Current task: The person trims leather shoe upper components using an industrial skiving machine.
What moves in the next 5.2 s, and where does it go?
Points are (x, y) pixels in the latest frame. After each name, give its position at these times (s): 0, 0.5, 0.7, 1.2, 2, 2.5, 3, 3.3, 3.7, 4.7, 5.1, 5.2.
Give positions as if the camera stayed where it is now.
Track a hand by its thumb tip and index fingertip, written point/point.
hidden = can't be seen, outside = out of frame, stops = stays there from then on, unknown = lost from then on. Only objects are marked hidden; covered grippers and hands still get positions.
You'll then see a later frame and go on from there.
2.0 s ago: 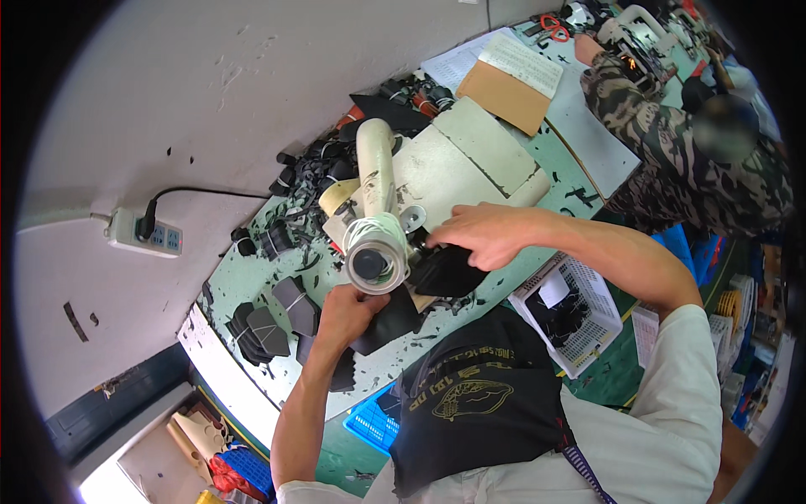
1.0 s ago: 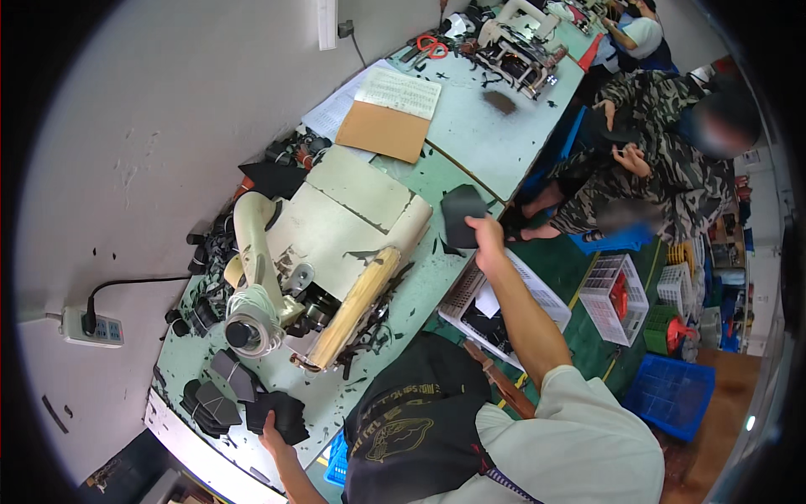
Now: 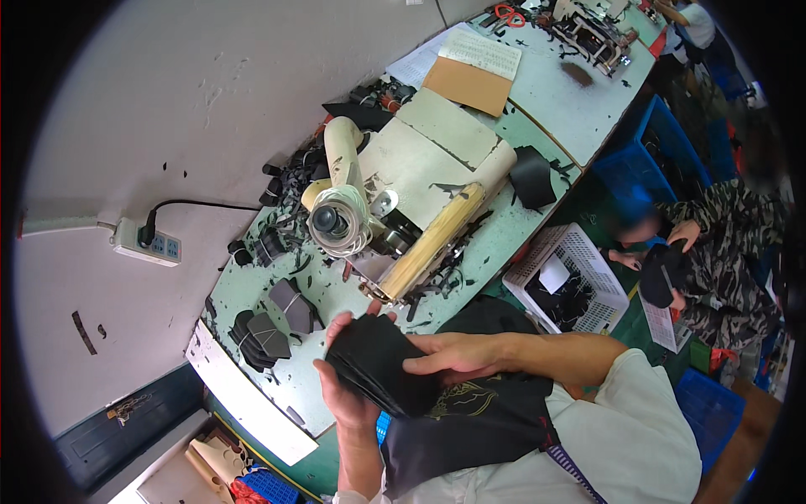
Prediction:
stack of black leather pieces: (382, 365) (400, 315) (402, 310) (410, 287) (423, 269) (421, 269) (423, 270) (425, 267) (432, 263) (437, 258) (442, 258) (455, 250)
left hand: (312, 362)/(347, 307) (360, 316)/(355, 278) (373, 291)/(371, 270) (380, 273)/(374, 275) (375, 273)/(372, 271) (377, 272)/(371, 268) (377, 275)/(373, 271) (382, 277)/(375, 268) (377, 273)/(376, 269) (378, 275)/(373, 267) (380, 270)/(373, 266) (387, 275)/(378, 268)
right hand: (403, 370)/(376, 358) (395, 328)/(388, 313) (403, 323)/(397, 304) (423, 279)/(413, 275) (432, 281)/(427, 263) (435, 284)/(431, 261) (436, 287)/(430, 262) (441, 287)/(437, 258) (444, 289)/(437, 259) stops

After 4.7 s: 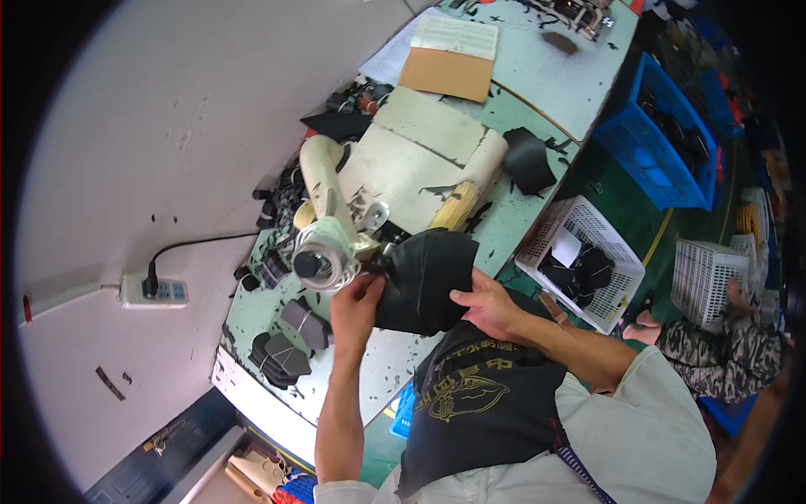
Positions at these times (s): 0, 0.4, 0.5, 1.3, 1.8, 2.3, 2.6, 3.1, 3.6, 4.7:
stack of black leather pieces: (426, 282) (431, 279) (435, 274) (409, 350) (405, 309) (419, 288) (416, 289) (424, 277) (423, 278) (426, 267)
left hand: (381, 286)/(376, 278) (383, 280)/(376, 276) (390, 285)/(381, 277) (388, 344)/(385, 333) (380, 289)/(381, 292) (387, 284)/(386, 283) (385, 287)/(381, 285) (389, 285)/(383, 283) (387, 291)/(384, 288) (386, 287)/(380, 289)
right hand: (453, 293)/(442, 263) (453, 295)/(440, 265) (452, 295)/(440, 266) (432, 347)/(419, 325) (429, 293)/(426, 284) (448, 278)/(448, 260) (449, 276)/(452, 260) (456, 268)/(458, 249) (453, 267)/(456, 249) (459, 260)/(463, 241)

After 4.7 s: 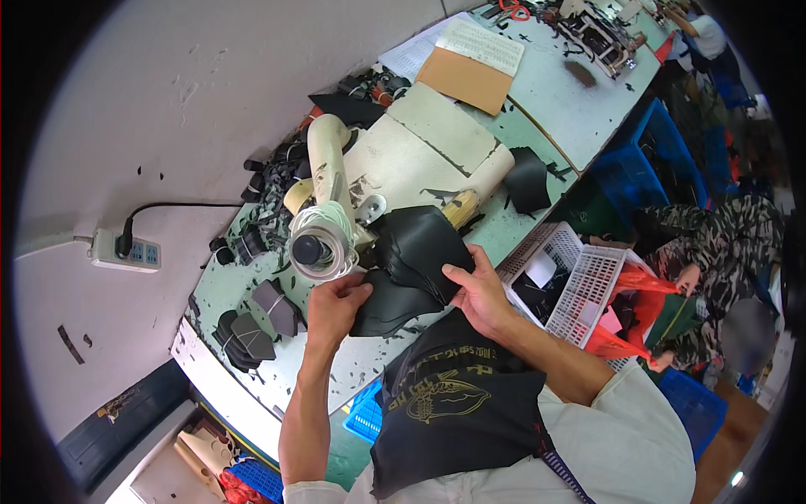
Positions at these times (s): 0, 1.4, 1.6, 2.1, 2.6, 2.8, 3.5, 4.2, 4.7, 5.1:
stack of black leather pieces: (413, 267) (408, 327) (417, 366) (392, 312) (383, 292) (380, 306) (380, 299) (375, 306) (404, 329) (430, 239)
left hand: (368, 281)/(361, 282) (408, 344)/(395, 308) (403, 377)/(401, 343) (380, 304)/(380, 285) (379, 271)/(370, 261) (373, 288)/(374, 279) (369, 280)/(360, 267) (370, 289)/(362, 273) (390, 302)/(386, 305) (397, 333)/(389, 310)
right hand: (448, 266)/(453, 247) (440, 327)/(437, 273) (427, 359)/(407, 327) (404, 293)/(401, 280) (425, 242)/(405, 223) (433, 240)/(415, 225) (446, 237)/(430, 237) (438, 234)/(418, 239) (451, 243)/(429, 241) (457, 243)/(437, 243)

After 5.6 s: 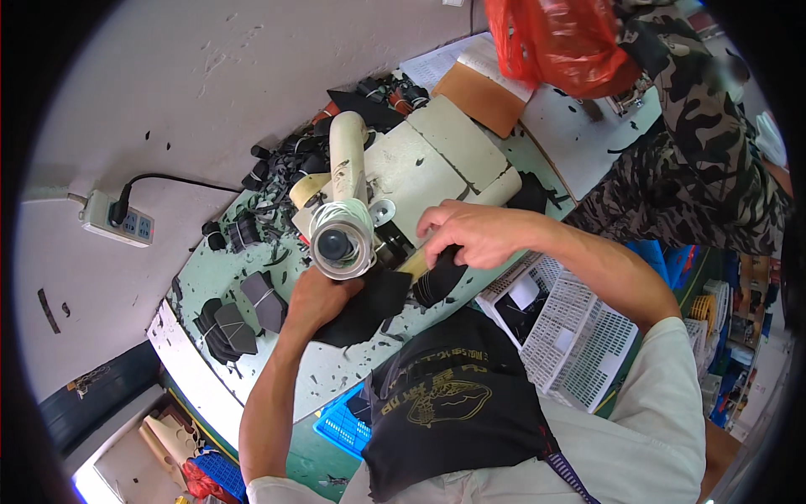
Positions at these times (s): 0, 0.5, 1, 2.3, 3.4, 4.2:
stack of black leather pieces: (380, 300) (385, 296) (389, 293) (404, 288) (423, 273) (432, 340)
left hand: (360, 282)/(352, 271) (366, 285)/(357, 270) (361, 287)/(355, 276) (360, 277)/(354, 267) (361, 291)/(354, 290) (408, 301)/(430, 298)
right hand: (454, 257)/(427, 261) (455, 240)/(426, 246) (456, 243)/(426, 245) (452, 265)/(422, 262) (466, 252)/(428, 248) (464, 330)/(439, 317)

